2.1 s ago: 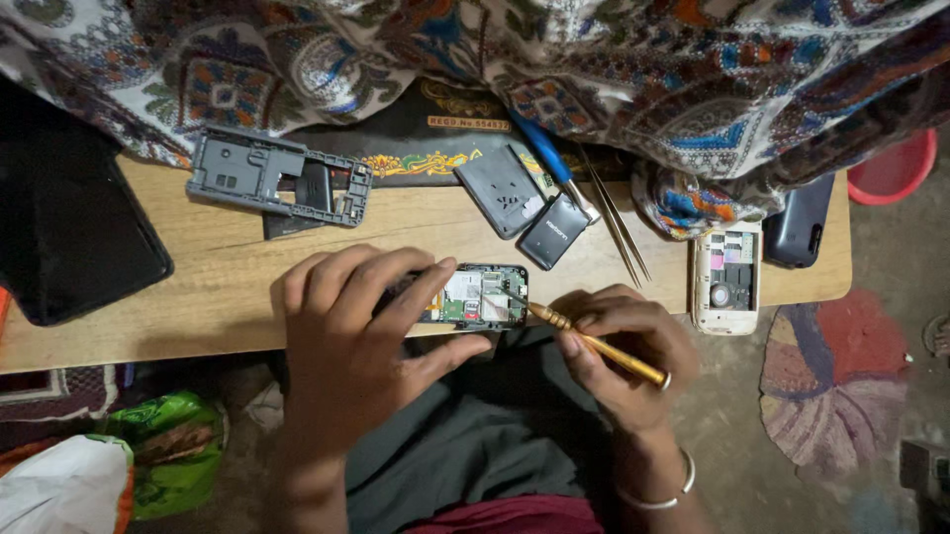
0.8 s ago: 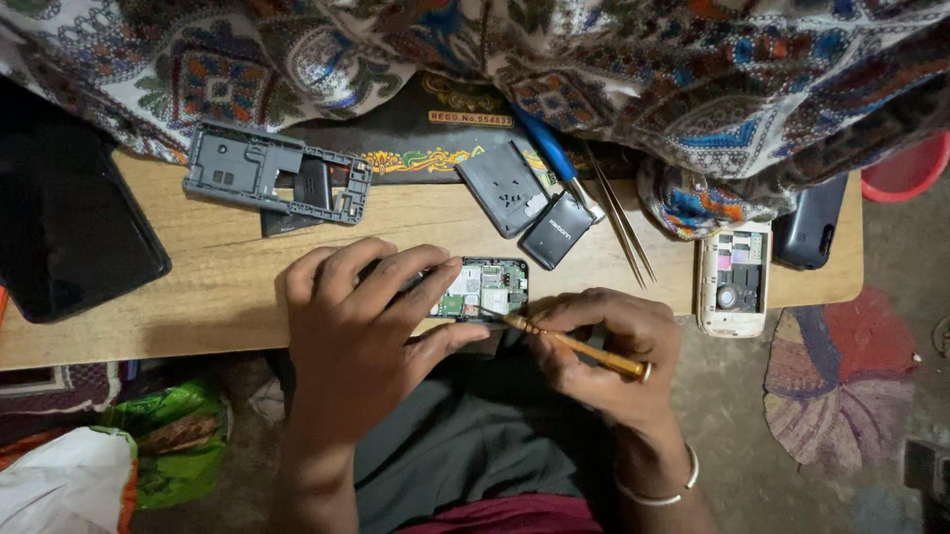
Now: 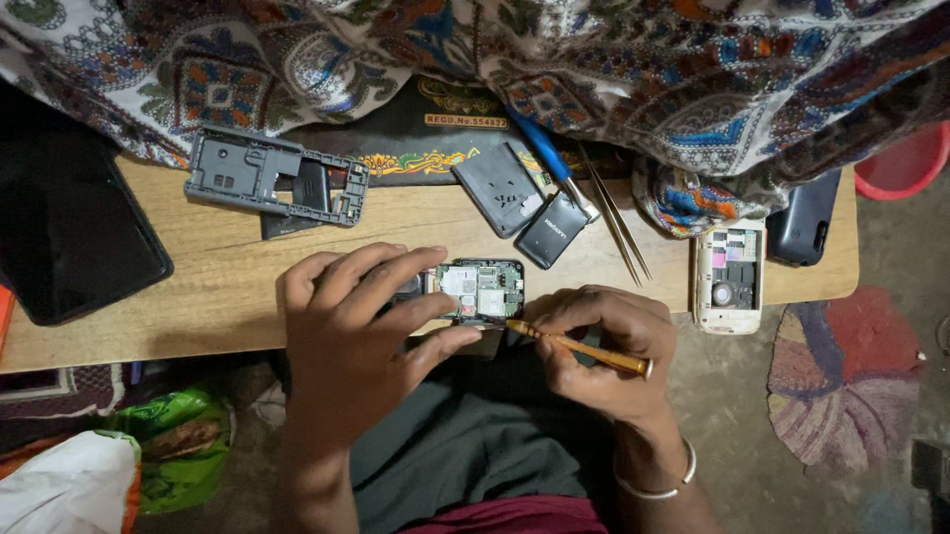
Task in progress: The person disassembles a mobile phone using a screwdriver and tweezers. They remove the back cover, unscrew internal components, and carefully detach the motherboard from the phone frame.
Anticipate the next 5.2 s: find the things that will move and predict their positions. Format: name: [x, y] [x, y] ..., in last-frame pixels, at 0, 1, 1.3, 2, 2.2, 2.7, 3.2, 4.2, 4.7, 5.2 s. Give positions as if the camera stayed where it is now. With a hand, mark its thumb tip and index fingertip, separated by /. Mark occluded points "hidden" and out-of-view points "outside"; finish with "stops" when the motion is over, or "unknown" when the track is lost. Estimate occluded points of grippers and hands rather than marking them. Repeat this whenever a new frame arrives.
gold screwdriver: [572, 344] [559, 342] [566, 341] [592, 326] [589, 324] [559, 345] [533, 340] [620, 332] [632, 289] [638, 287]
small SIM card: [468, 301] [466, 300] hidden hidden hidden [497, 173] stops
left hand: [476, 337]/[447, 304] [469, 319]/[449, 308] [461, 298]/[448, 289] [511, 183]/[492, 170] [503, 184]/[490, 168] [445, 270]/[442, 238] [450, 315]/[441, 266] [460, 325]/[438, 246] [456, 324]/[439, 249] [454, 326]/[439, 260]
right hand: [547, 343]/[551, 326] [533, 350]/[537, 323] [548, 353]/[550, 322] [568, 314]/[580, 298] [563, 312]/[578, 298] [531, 342]/[546, 324] [505, 338]/[518, 322] [583, 338]/[586, 305] [616, 297]/[735, 281] [626, 293]/[737, 282]

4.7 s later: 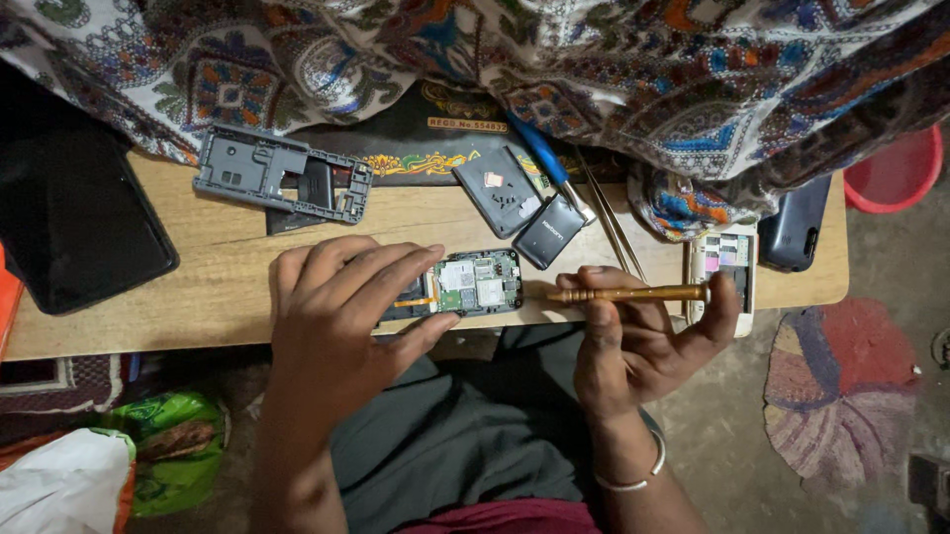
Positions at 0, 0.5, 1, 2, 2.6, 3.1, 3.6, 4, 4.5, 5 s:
gold screwdriver: [620, 294] [626, 291] [620, 295] [615, 300] [550, 324] [470, 329] [430, 347] [432, 357] [450, 327] [450, 325]
left hand: [449, 325]/[434, 251] [447, 326]/[433, 261] [446, 328]/[431, 261] [420, 343]/[394, 269] [419, 343]/[396, 267] [407, 342]/[392, 259] [407, 332]/[382, 247] [421, 326]/[392, 244] [404, 342]/[399, 245] [419, 328]/[389, 244]
right hand: [605, 301]/[718, 286] [615, 298]/[720, 287] [607, 298]/[715, 292] [602, 303]/[711, 302] [537, 332]/[626, 325] [458, 341]/[497, 331] [413, 353]/[431, 371] [416, 380]/[429, 372] [435, 340]/[444, 333] [417, 333]/[447, 320]

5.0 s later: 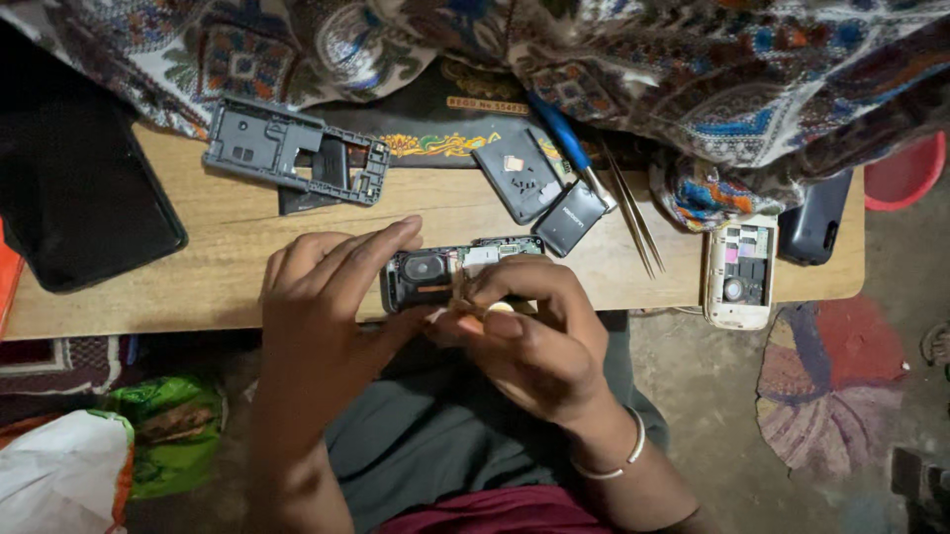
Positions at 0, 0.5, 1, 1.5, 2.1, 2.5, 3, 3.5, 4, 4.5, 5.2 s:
gold screwdriver: [482, 309] [479, 302] [476, 307] [497, 297] [494, 286] [540, 259] [539, 267] [527, 273] [557, 258] [579, 241] [574, 241]
left hand: [437, 311]/[410, 222] [434, 319]/[409, 224] [435, 321]/[418, 227] [422, 314]/[416, 225] [429, 321]/[413, 225] [449, 318]/[415, 229] [448, 322]/[426, 250] [451, 324]/[424, 249] [448, 323]/[431, 246] [449, 324]/[427, 250] [449, 324]/[411, 253]
right hand: [441, 316]/[489, 302] [431, 328]/[478, 295] [438, 314]/[479, 300] [458, 311]/[487, 296] [472, 328]/[529, 289] [519, 289]/[611, 236] [516, 293]/[609, 239] [503, 300]/[589, 247] [537, 283]/[641, 232] [568, 260]/[666, 207] [563, 258]/[662, 209]

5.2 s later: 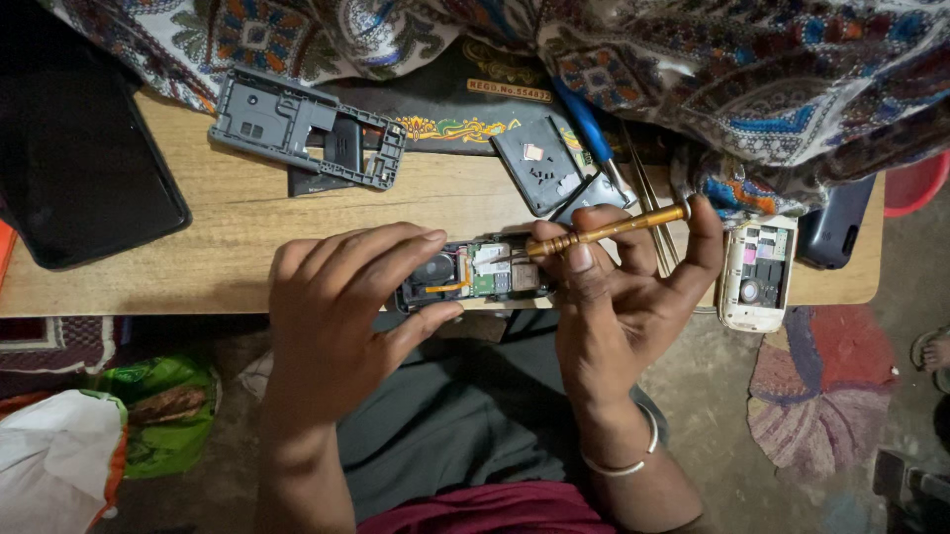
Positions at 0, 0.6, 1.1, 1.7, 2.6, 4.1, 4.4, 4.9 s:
gold screwdriver: [598, 234] [630, 242] [629, 243] [627, 245] [611, 245] [630, 235] [613, 211] [631, 210]
opened phone with exposed motherboard: [472, 268] [476, 266] [477, 263] [475, 265] [449, 266] [433, 266] stops
left hand: [463, 316]/[430, 240] [455, 323]/[415, 210] [447, 316]/[416, 228] [441, 315]/[419, 238] [414, 309]/[379, 236] [468, 313]/[423, 217] [462, 306]/[421, 245] [455, 312]/[422, 248]
right hand: [586, 252]/[692, 206] [622, 257]/[733, 217] [617, 258]/[733, 220] [610, 261]/[726, 225] [590, 265]/[713, 231] [599, 251]/[730, 237] [588, 224]/[724, 193] [603, 224]/[743, 196]

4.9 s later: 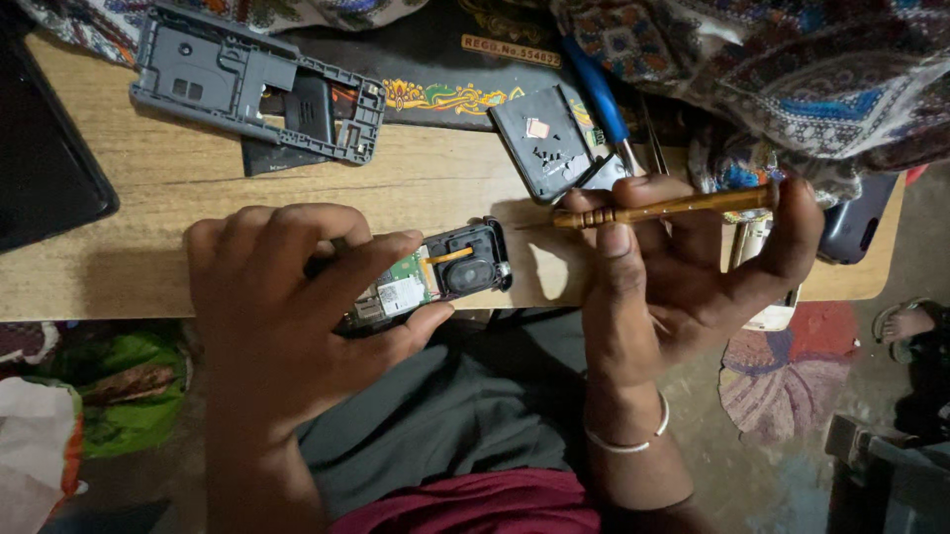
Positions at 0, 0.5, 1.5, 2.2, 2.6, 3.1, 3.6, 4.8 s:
gold screwdriver: [653, 209] [618, 228] [592, 258] [556, 268] [550, 267] [547, 252] [578, 246] [579, 250]
opened phone with exposed motherboard: [420, 276] [417, 279] [414, 284] [411, 286] [408, 287] [423, 282] [425, 282] [397, 269]
left hand: [443, 321]/[404, 249] [442, 325]/[399, 238] [440, 325]/[400, 244] [425, 329]/[401, 242] [427, 326]/[403, 246] [437, 319]/[408, 242] [440, 317]/[416, 238] [372, 312]/[316, 290]
right hand: [618, 224]/[789, 201] [584, 246]/[736, 222] [560, 274]/[696, 276] [519, 277]/[612, 286] [512, 276]/[595, 275] [492, 269]/[609, 258] [520, 306]/[637, 256] [512, 264]/[652, 266]

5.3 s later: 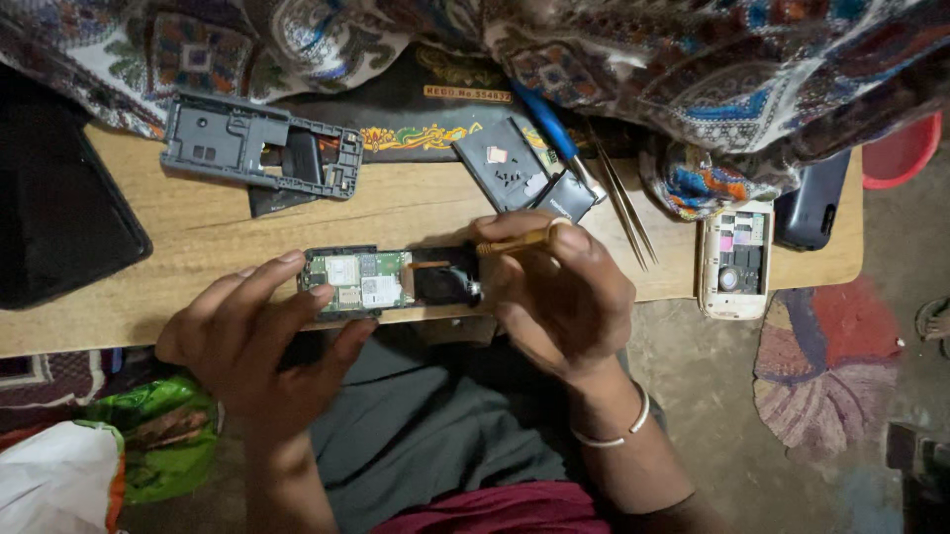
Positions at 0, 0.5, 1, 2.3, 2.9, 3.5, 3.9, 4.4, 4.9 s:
gold screwdriver: [515, 242] [519, 238] [511, 241] [520, 233] [543, 228] [627, 190] [633, 189] [667, 219] [560, 253]
right hand: [486, 289]/[548, 233] [483, 253]/[564, 230] [496, 266]/[557, 241] [494, 254]/[569, 223] [500, 255]/[617, 202] [586, 195]/[680, 141] [584, 190]/[626, 167] [624, 217]/[668, 190] [533, 271]/[667, 228]

